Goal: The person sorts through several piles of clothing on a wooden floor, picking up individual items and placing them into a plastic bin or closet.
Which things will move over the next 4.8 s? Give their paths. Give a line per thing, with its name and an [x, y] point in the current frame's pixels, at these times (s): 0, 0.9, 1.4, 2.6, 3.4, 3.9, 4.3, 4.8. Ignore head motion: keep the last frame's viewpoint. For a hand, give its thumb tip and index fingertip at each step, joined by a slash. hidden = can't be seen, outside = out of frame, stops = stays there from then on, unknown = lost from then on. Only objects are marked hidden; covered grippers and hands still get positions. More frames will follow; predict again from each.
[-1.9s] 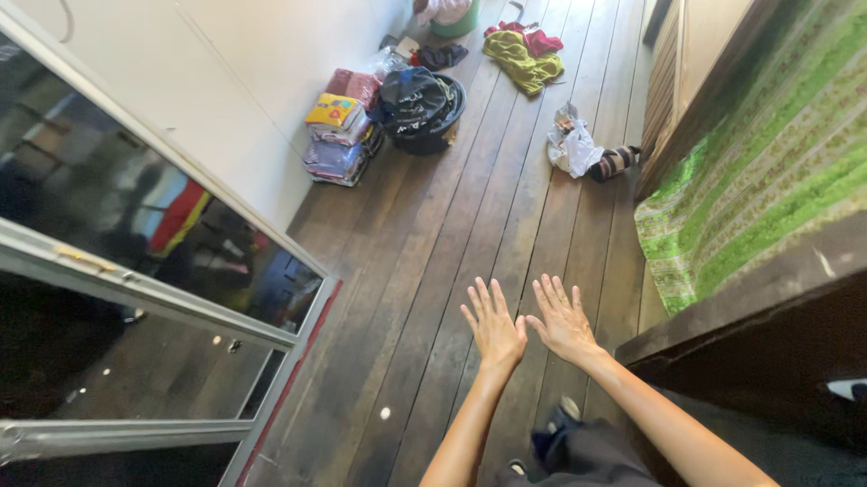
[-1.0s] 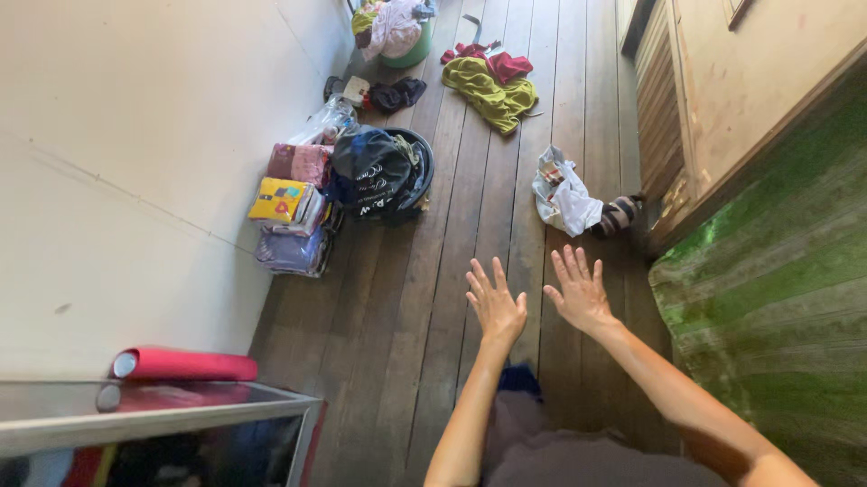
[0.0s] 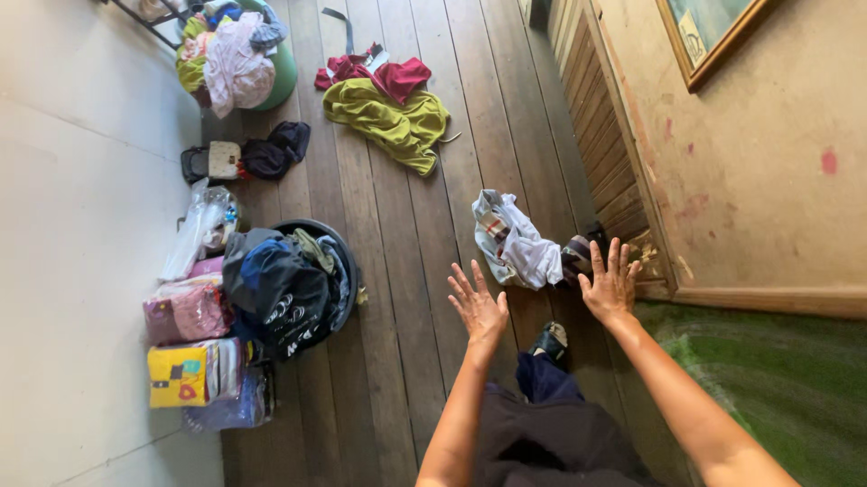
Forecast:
white and grey crumpled clothes: [515, 242] [519, 242] [525, 223] [588, 218] outside outside outside outside
brown striped cloth: [578, 256] [575, 243] [554, 220] [653, 240] outside outside outside outside
left hand: [504, 295]/[469, 262] [526, 248]/[498, 226] [537, 230]/[527, 210] [592, 268]/[596, 211] outside outside outside outside
right hand: [578, 276]/[595, 240] [558, 249]/[588, 231] [541, 236]/[562, 208] [608, 265]/[677, 230] outside outside outside outside

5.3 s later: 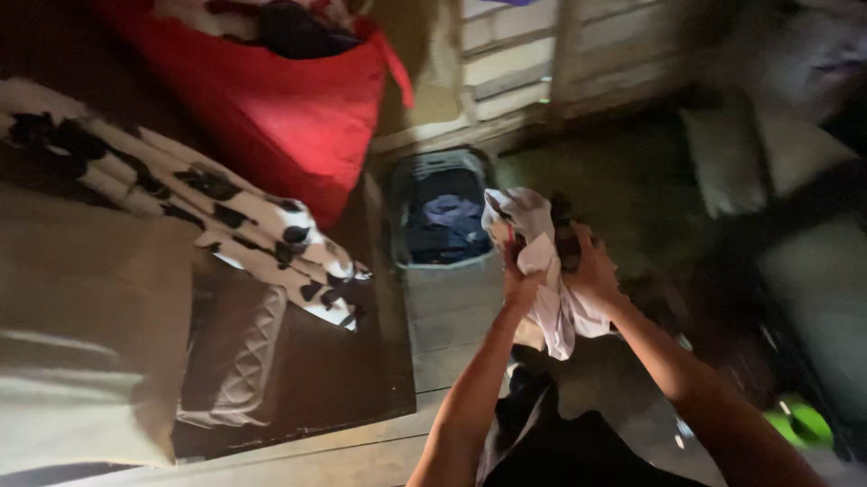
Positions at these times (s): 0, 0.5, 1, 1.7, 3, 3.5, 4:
white and grey crumpled clothes: [534, 264] [439, 192] [453, 218] [453, 218] hidden hidden hidden
brown striped cloth: [568, 241] [450, 105] [434, 161] [440, 254] hidden hidden hidden
left hand: [541, 265]/[510, 239] [428, 166]/[400, 164] [421, 183]/[393, 188] [413, 382]/[371, 414] outside outside outside
right hand: [554, 271]/[575, 222] [461, 135]/[460, 87] [435, 152]/[430, 120] [410, 370]/[365, 363] outside outside outside

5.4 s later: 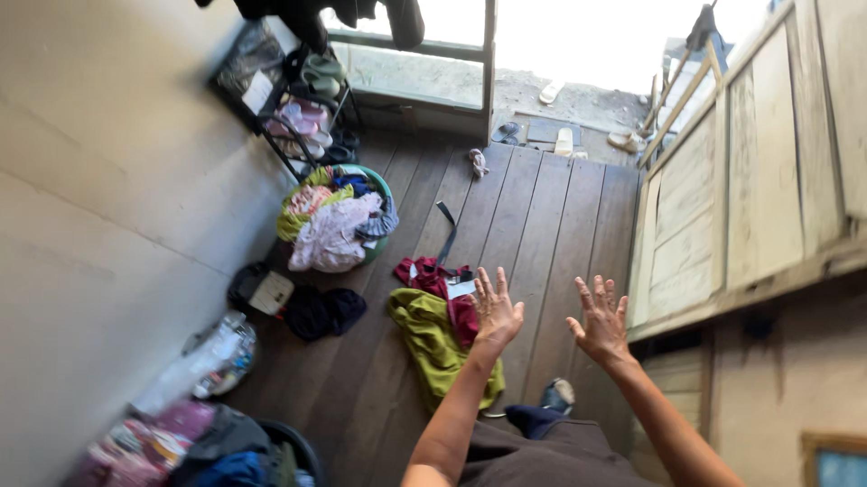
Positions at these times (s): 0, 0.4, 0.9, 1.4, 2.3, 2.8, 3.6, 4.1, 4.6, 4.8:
small pale pink cloth: [477, 162] [477, 162] [477, 162] [477, 162] [477, 162] [477, 162] [436, 248] [423, 269] [432, 282] [439, 283]
left hand: [523, 305]/[497, 267] [513, 249]/[479, 225] [453, 208]/[417, 199] [472, 152]/[440, 146] [494, 162]/[477, 155] [490, 181]/[484, 176] [429, 251]/[430, 254] [446, 311]/[441, 326] [433, 324]/[430, 331] [443, 309]/[423, 327]
right hand: [570, 320]/[581, 278] [562, 236]/[556, 197] [508, 178]/[492, 146] [525, 143]/[508, 118] [509, 149]/[503, 135] [495, 165]/[485, 153] [433, 236]/[429, 238] [430, 265]/[423, 266] [444, 286]/[430, 276] [445, 287]/[431, 280]

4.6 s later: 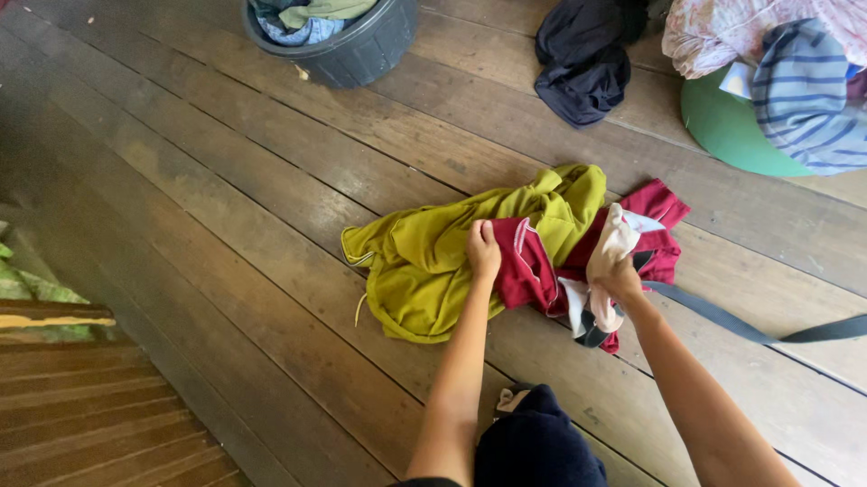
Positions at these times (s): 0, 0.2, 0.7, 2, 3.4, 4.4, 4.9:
olive green garment: [454, 250] [454, 250] [506, 283] outside outside outside outside
maroon garment with belt: [562, 264] [576, 272] [590, 308] outside outside outside outside
small pale pink cloth: [610, 257] [603, 269] [633, 232] outside outside outside outside
left hand: [499, 228]/[490, 223] [535, 259]/[501, 211] [577, 277]/[578, 269] outside outside outside outside
right hand: [589, 275]/[621, 252] [584, 274]/[612, 251] [591, 249]/[589, 252] outside outside outside outside

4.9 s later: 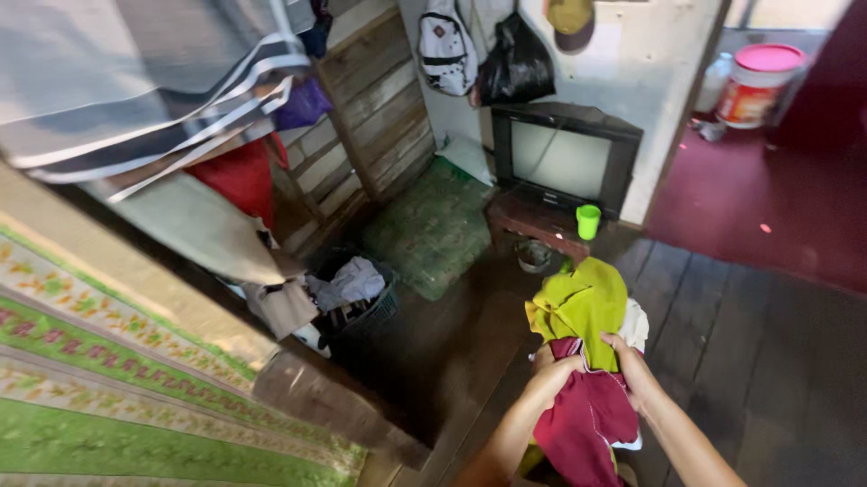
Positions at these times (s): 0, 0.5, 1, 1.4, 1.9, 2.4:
olive green garment: [580, 306] [527, 212] [420, 201] [342, 185] [283, 173] [312, 225]
maroon garment with belt: [585, 417] [573, 287] [466, 250] [388, 218] [325, 199] [342, 232]
small pale pink cloth: [633, 327] [570, 211] [454, 191] [371, 176] [299, 160] [338, 219]
left hand: [582, 365]/[579, 351] [549, 242]/[543, 245] [442, 219]/[435, 221] [360, 195]/[356, 199] [305, 187]/[284, 196] [316, 233]/[300, 244]
right hand: [604, 336]/[588, 345] [562, 222]/[549, 233] [437, 201]/[434, 203] [363, 186]/[362, 192] [298, 177]/[293, 175] [316, 209]/[311, 209]

